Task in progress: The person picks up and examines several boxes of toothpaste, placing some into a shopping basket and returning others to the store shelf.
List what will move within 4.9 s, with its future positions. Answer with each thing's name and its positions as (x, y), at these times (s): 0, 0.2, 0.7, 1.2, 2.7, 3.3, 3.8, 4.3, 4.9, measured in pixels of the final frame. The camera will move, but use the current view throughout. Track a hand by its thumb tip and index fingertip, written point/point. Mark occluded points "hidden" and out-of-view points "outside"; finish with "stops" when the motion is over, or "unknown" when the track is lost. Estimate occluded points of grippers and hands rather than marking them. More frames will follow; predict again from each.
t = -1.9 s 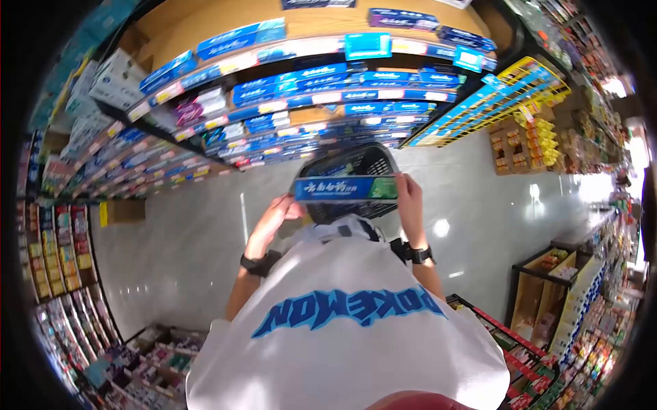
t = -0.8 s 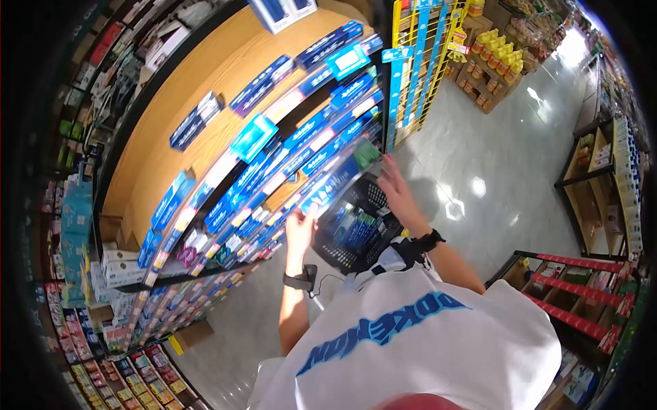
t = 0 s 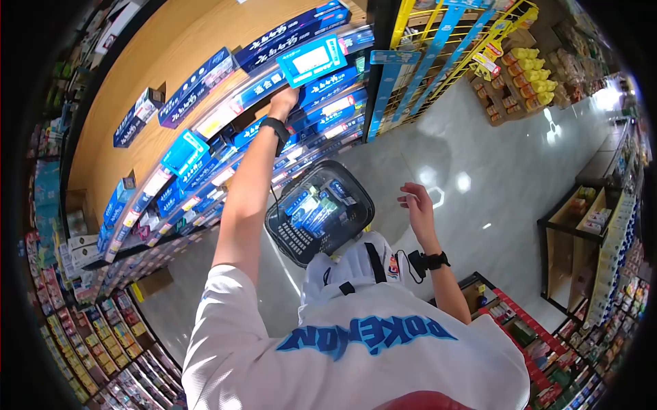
blue toothpaste box with green end: hidden hidden (288, 222) (311, 216) (313, 95) (332, 85) (313, 89) (318, 89) (323, 84)
left hand: (305, 77)/(296, 72) (289, 98)/(275, 95) (288, 263)/(287, 258) (297, 258)/(282, 251) (293, 103)/(278, 97) (318, 85)/(306, 82) (293, 150)/(274, 139) (281, 263)/(275, 254) (286, 285)/(283, 277)
right hand: (409, 197)/(405, 185) (388, 195)/(384, 186) (327, 228)/(328, 225) (325, 204)/(322, 195) (406, 216)/(411, 194) (396, 227)/(396, 215) (389, 222)/(390, 213) (311, 107)/(289, 86) (296, 104)/(281, 96)

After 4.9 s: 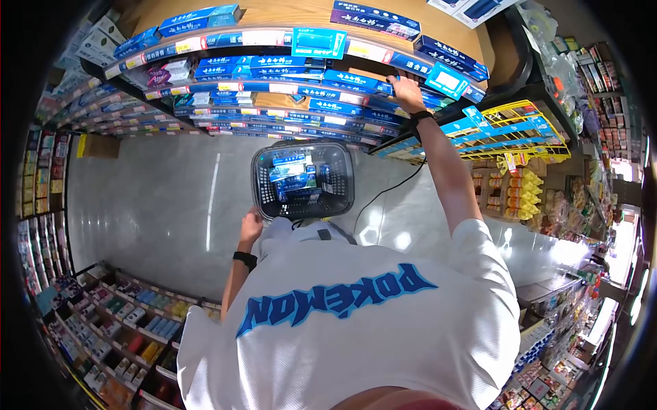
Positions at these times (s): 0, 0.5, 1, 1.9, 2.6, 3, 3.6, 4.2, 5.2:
teal and white toothpaste box: (288, 170) (288, 170) (288, 170) (300, 180) (269, 198) (286, 232) (242, 246) (181, 250) (184, 105)
left hand: (258, 218)/(259, 209) (243, 234)/(246, 226) (257, 237)/(258, 229) (266, 197)/(270, 194) (237, 209)/(240, 205) (243, 248)/(244, 239) (205, 262)/(206, 255) (158, 262)/(158, 253) (166, 105)/(167, 103)
right hand: (393, 90)/(389, 76) (398, 94)/(393, 78) (333, 183)/(327, 177) (298, 178)/(306, 176) (293, 199)/(301, 189) (323, 236)/(322, 229) (279, 260)/(285, 237) (199, 263)/(197, 243) (193, 106)/(200, 99)

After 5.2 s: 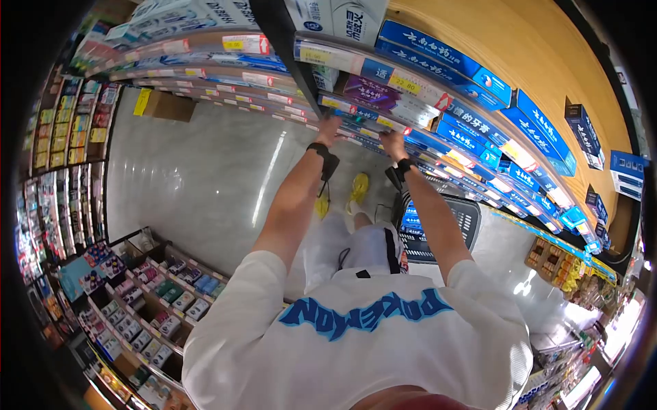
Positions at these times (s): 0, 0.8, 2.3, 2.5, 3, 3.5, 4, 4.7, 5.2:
blue toothpaste box with green end: hidden (428, 221) (420, 211) (427, 218) (483, 253) (431, 315) (370, 330) (366, 260) (378, 246)
left hand: (342, 120)/(340, 114) (306, 190)/(308, 192) (433, 249)/(432, 244) (435, 255)/(435, 250) (449, 286)/(449, 279) (392, 344)/(390, 324) (318, 361)/(309, 347) (293, 291)/(298, 280) (297, 262)/(307, 251)
right hand: (378, 134)/(384, 126) (408, 260)/(413, 254) (431, 212)/(430, 207) (431, 225)/(432, 218) (489, 274)/(499, 266) (454, 344)/(471, 332) (401, 364)/(416, 356) (408, 301)/(429, 277) (416, 312)/(450, 293)

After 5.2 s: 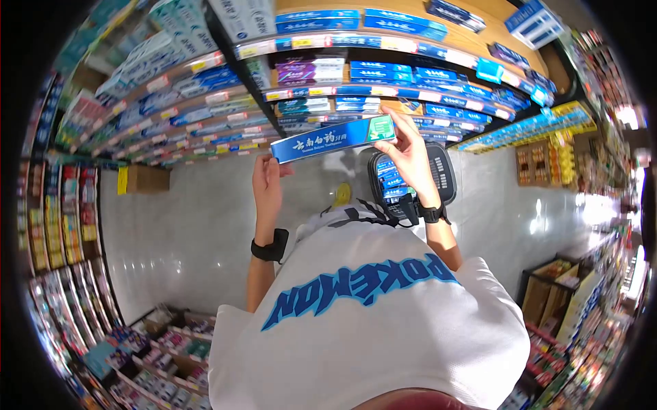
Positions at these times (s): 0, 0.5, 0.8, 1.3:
blue toothpaste box with green end: (333, 138) (408, 182) (441, 192) (501, 201)
left hand: (273, 159)/(280, 157) (352, 177)/(351, 174) (392, 190)/(389, 188) (472, 222)/(474, 199)
right hand: (376, 147)/(383, 110) (444, 199)/(464, 176) (470, 208)/(488, 189) (523, 201)/(532, 187)

